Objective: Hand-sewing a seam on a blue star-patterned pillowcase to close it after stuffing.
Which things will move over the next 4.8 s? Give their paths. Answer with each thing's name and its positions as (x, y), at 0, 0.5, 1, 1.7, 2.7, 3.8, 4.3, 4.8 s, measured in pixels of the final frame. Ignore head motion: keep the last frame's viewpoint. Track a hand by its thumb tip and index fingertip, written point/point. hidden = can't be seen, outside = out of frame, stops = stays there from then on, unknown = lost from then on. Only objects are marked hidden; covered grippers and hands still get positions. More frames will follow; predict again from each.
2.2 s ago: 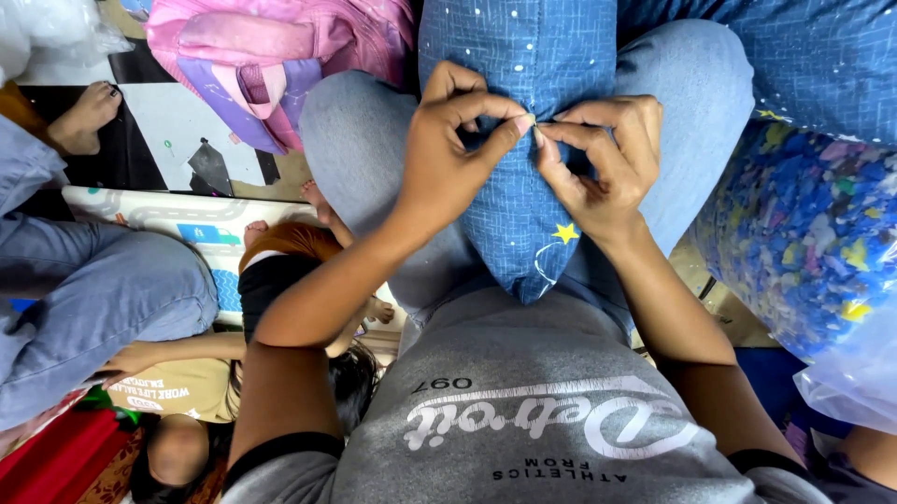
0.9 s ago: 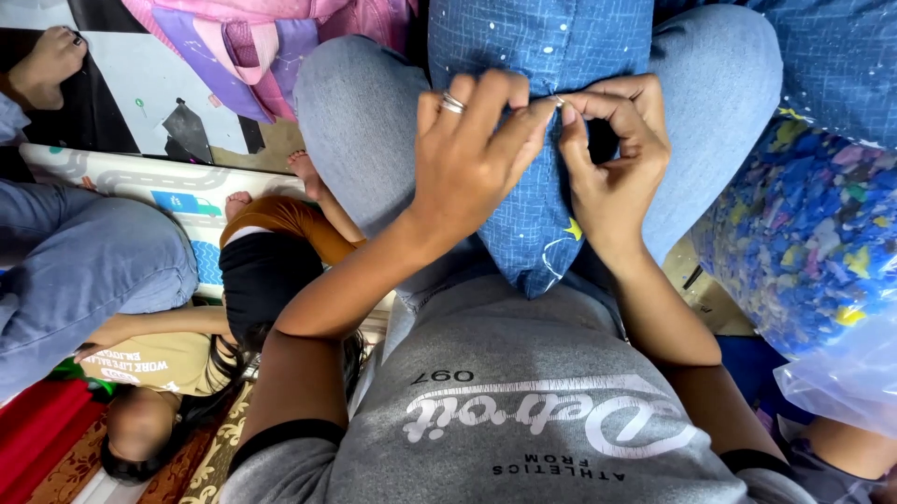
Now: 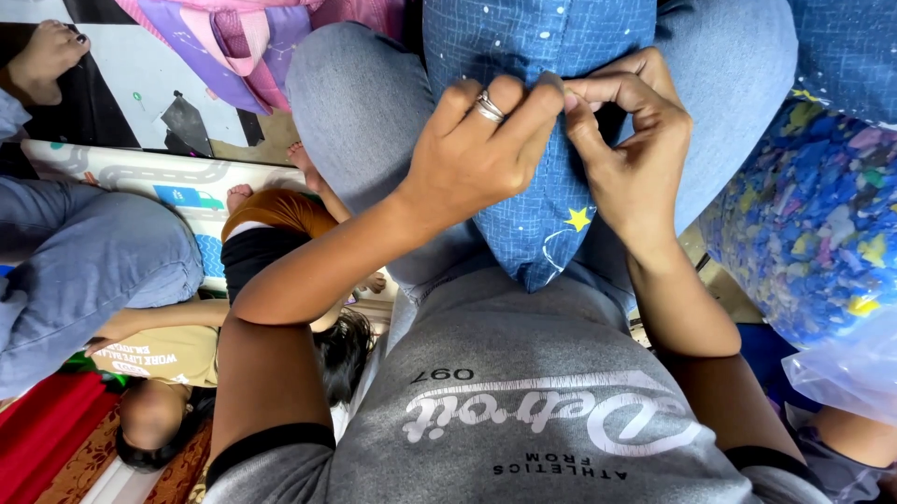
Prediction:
blue star-patterned pillow: (541, 87) (537, 87) (538, 86) (536, 90) (537, 94) (518, 61) (534, 55) (540, 69)
sewing needle with white thread: (563, 90) (548, 91) (540, 86) (542, 91) (539, 108) hidden hidden hidden
left hand: (556, 97)/(545, 94) (514, 73)/(515, 93) (517, 68)/(518, 86) (513, 71)/(515, 92) (514, 92)/(521, 109) (560, 120)/outside outside outside
right hand: (567, 89)/(559, 89) (563, 91)/(560, 92) (550, 76)/(564, 76) (568, 89)/(583, 95) (558, 85)/(583, 81) (572, 209)/(567, 199) (485, 287)/(532, 272) (514, 287)/(539, 270)

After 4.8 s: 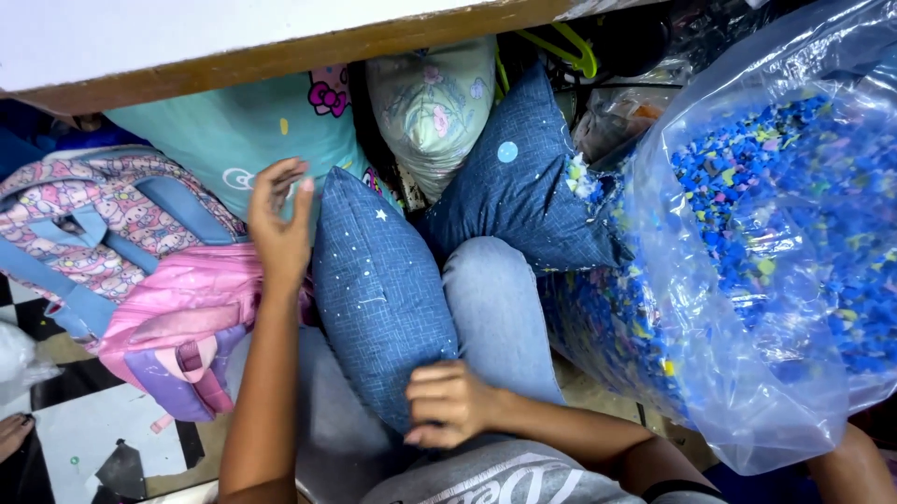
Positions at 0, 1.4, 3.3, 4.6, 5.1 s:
left hand: (306, 179)/(295, 164) (183, 216)/(197, 210) unknown
right hand: (401, 428)/(424, 417) (445, 245)/(449, 244) (447, 232)/(456, 235) (441, 244)/(448, 245) (439, 242)/(454, 253)

